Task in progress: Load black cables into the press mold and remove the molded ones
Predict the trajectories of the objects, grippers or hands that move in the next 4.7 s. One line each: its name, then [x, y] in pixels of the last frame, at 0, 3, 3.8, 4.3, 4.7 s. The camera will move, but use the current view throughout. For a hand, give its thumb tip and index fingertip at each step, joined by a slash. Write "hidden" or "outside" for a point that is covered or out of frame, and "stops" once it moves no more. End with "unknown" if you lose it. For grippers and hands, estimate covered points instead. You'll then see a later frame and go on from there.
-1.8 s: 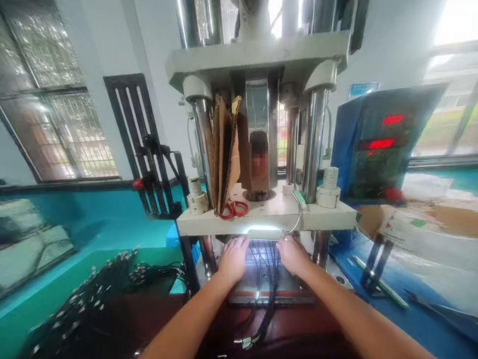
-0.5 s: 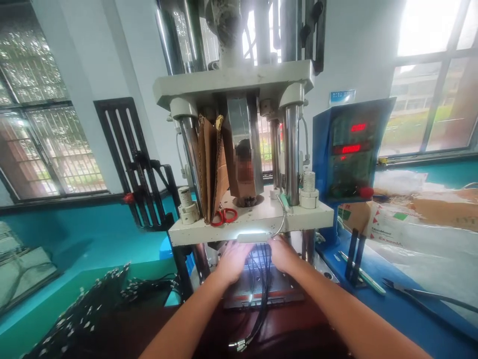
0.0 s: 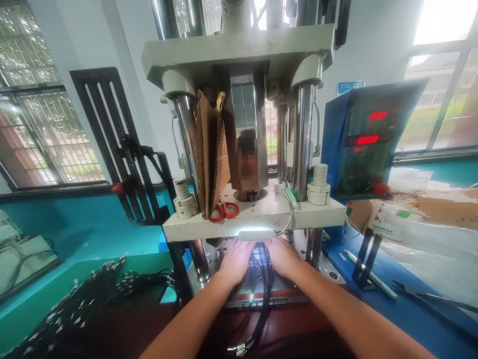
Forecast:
bunch of black cables with metal plugs: [267, 293] [264, 307] [264, 307] [254, 315] [246, 308]

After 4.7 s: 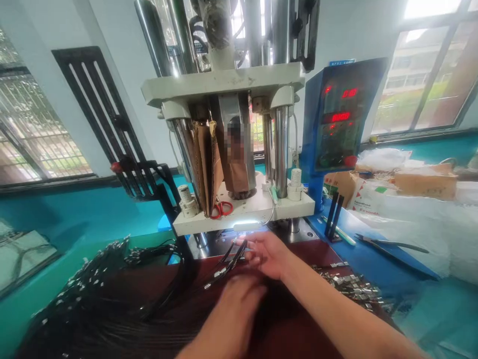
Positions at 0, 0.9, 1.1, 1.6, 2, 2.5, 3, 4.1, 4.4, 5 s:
bunch of black cables with metal plugs: [236, 257] [226, 252] stops
bunch of black cables with metal plugs: hidden [246, 291] [243, 284] [245, 286] [248, 283] [243, 277] [245, 282] [244, 286] [243, 281] [218, 271]
left hand: [252, 308]/[266, 296] [229, 295]/[233, 299] [230, 288]/[232, 290] [234, 294]/[237, 294] [236, 296]/[237, 292] [232, 290]/[236, 286] [232, 318]/[229, 310] [236, 300]/[233, 299] [241, 290]/[238, 297] [211, 275]/[210, 283]
right hand: [245, 240]/[243, 242] [263, 286]/[259, 286] [259, 283]/[257, 284] [260, 281]/[260, 287] [266, 278]/[264, 284] [267, 270]/[266, 277] [267, 276]/[264, 282] [262, 289]/[267, 289] [261, 291]/[250, 279] [242, 338]/[242, 293]

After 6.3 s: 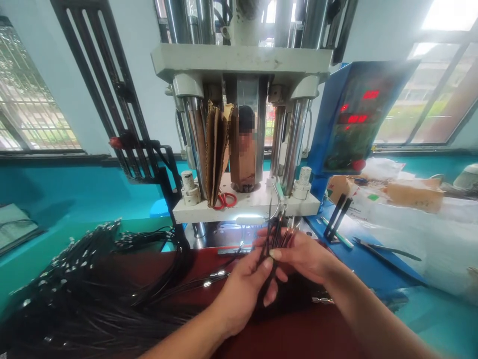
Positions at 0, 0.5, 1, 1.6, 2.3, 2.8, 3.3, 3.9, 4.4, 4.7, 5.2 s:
bunch of black cables with metal plugs: [267, 267] [266, 266] [270, 266] [270, 267] [275, 269] [278, 269] [279, 271] [276, 273] [275, 273] [277, 273] [279, 273]
left hand: [277, 258]/[285, 270] [268, 259]/[273, 254] [274, 265]/[274, 259] [276, 267]/[272, 260] [278, 267]/[281, 254] [273, 267]/[278, 257] [276, 268]/[268, 264] [277, 276]/[266, 267] [273, 271]/[266, 262] [275, 273]/[272, 264] [276, 271]/[275, 266]
right hand: [273, 256]/[261, 236] [275, 249]/[267, 235] [281, 236]/[275, 237] [283, 235]/[277, 229] [283, 234]/[280, 228] [287, 230]/[280, 224] [282, 235]/[284, 239] [288, 233]/[287, 227] [284, 233]/[277, 229] [287, 229]/[279, 223] [283, 232]/[281, 237]

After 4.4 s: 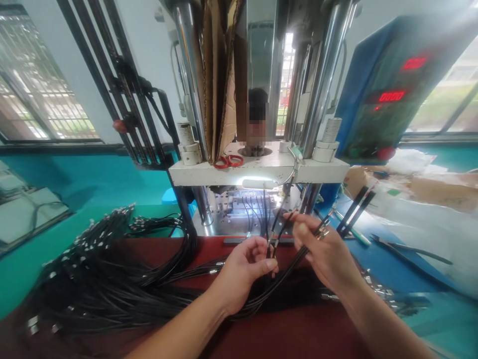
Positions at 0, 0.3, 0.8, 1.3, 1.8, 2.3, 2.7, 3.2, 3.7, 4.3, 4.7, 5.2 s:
bunch of black cables with metal plugs: [282, 267] [284, 267] [286, 268] [288, 272] [285, 272] [287, 269] [289, 266] [286, 258] [282, 259] [280, 257] stops
left hand: [280, 265]/[272, 254] [282, 267]/[278, 257] [283, 265]/[282, 260] [280, 257]/[277, 252] [281, 256]/[279, 251] [282, 256]/[280, 267] [297, 291]/[287, 263] [284, 268]/[288, 268] [281, 268]/[275, 269] [287, 266]/[283, 267] [285, 266]/[283, 265] [280, 261]/[282, 256]
right hand: [294, 226]/[286, 222] [297, 222]/[288, 216] [292, 225]/[289, 230] [290, 229]/[282, 221] [288, 229]/[285, 233] [291, 226]/[285, 223] [296, 225]/[290, 224] [302, 220]/[291, 218] [295, 231]/[291, 218] [295, 232]/[289, 219] [292, 231]/[289, 221] [289, 229]/[287, 224]

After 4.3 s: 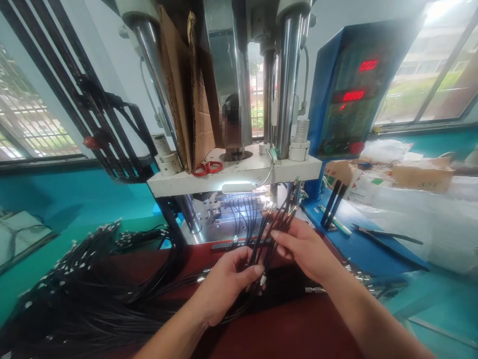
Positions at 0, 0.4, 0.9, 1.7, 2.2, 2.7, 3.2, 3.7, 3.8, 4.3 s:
bunch of black cables with metal plugs: [259, 257] [258, 259] [258, 257] [258, 262] [253, 282] [263, 307] [263, 288] [260, 282] [260, 283] [255, 296]
slotted metal fixture bar: [244, 245] [244, 245] [244, 245] [244, 245] [244, 245] [244, 245] [246, 242] [276, 244] [278, 249] [291, 291]
left hand: [266, 266]/[264, 267] [264, 266]/[264, 265] [260, 261]/[263, 257] [258, 256]/[258, 262] [260, 293]/[266, 284] [275, 303]/[281, 289] [270, 275]/[271, 269] [268, 273]/[267, 265] [267, 273]/[267, 265] [267, 280]/[265, 270]
right hand: [272, 231]/[267, 219] [269, 231]/[268, 222] [267, 229]/[268, 225] [261, 239]/[262, 246] [250, 257]/[254, 259] [255, 241]/[251, 244] [263, 239]/[258, 239] [288, 249]/[282, 248] [294, 257]/[285, 255] [296, 295]/[294, 282]

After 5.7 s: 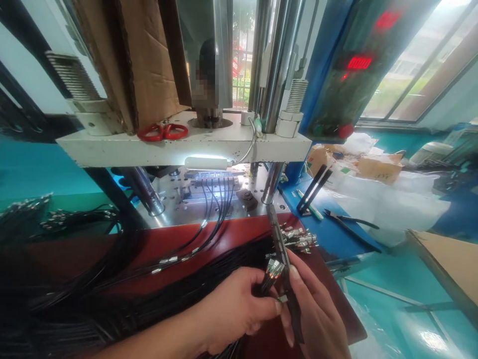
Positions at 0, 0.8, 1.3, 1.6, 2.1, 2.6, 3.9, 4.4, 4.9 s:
bunch of black cables with metal plugs: [263, 290] [257, 295] [247, 286] [255, 292] [257, 297] [256, 296] [247, 281] [250, 287] [242, 283]
slotted metal fixture bar: [285, 272] [275, 274] [285, 277] [282, 278] [276, 279] [272, 278] [273, 279] [271, 277] [273, 282]
left hand: [288, 307]/[282, 302] [280, 320]/[281, 317] [268, 268]/[269, 276] [280, 296]/[275, 301] [279, 307]/[276, 318] [279, 301]/[271, 317] [271, 282]/[265, 285] [273, 293]/[268, 297] [263, 260]/[258, 265]
right hand: [294, 267]/[285, 253] [282, 274]/[279, 254] [296, 273]/[285, 258] [292, 274]/[281, 258] [283, 276]/[278, 261] [277, 281]/[274, 264] [282, 274]/[275, 256] stops

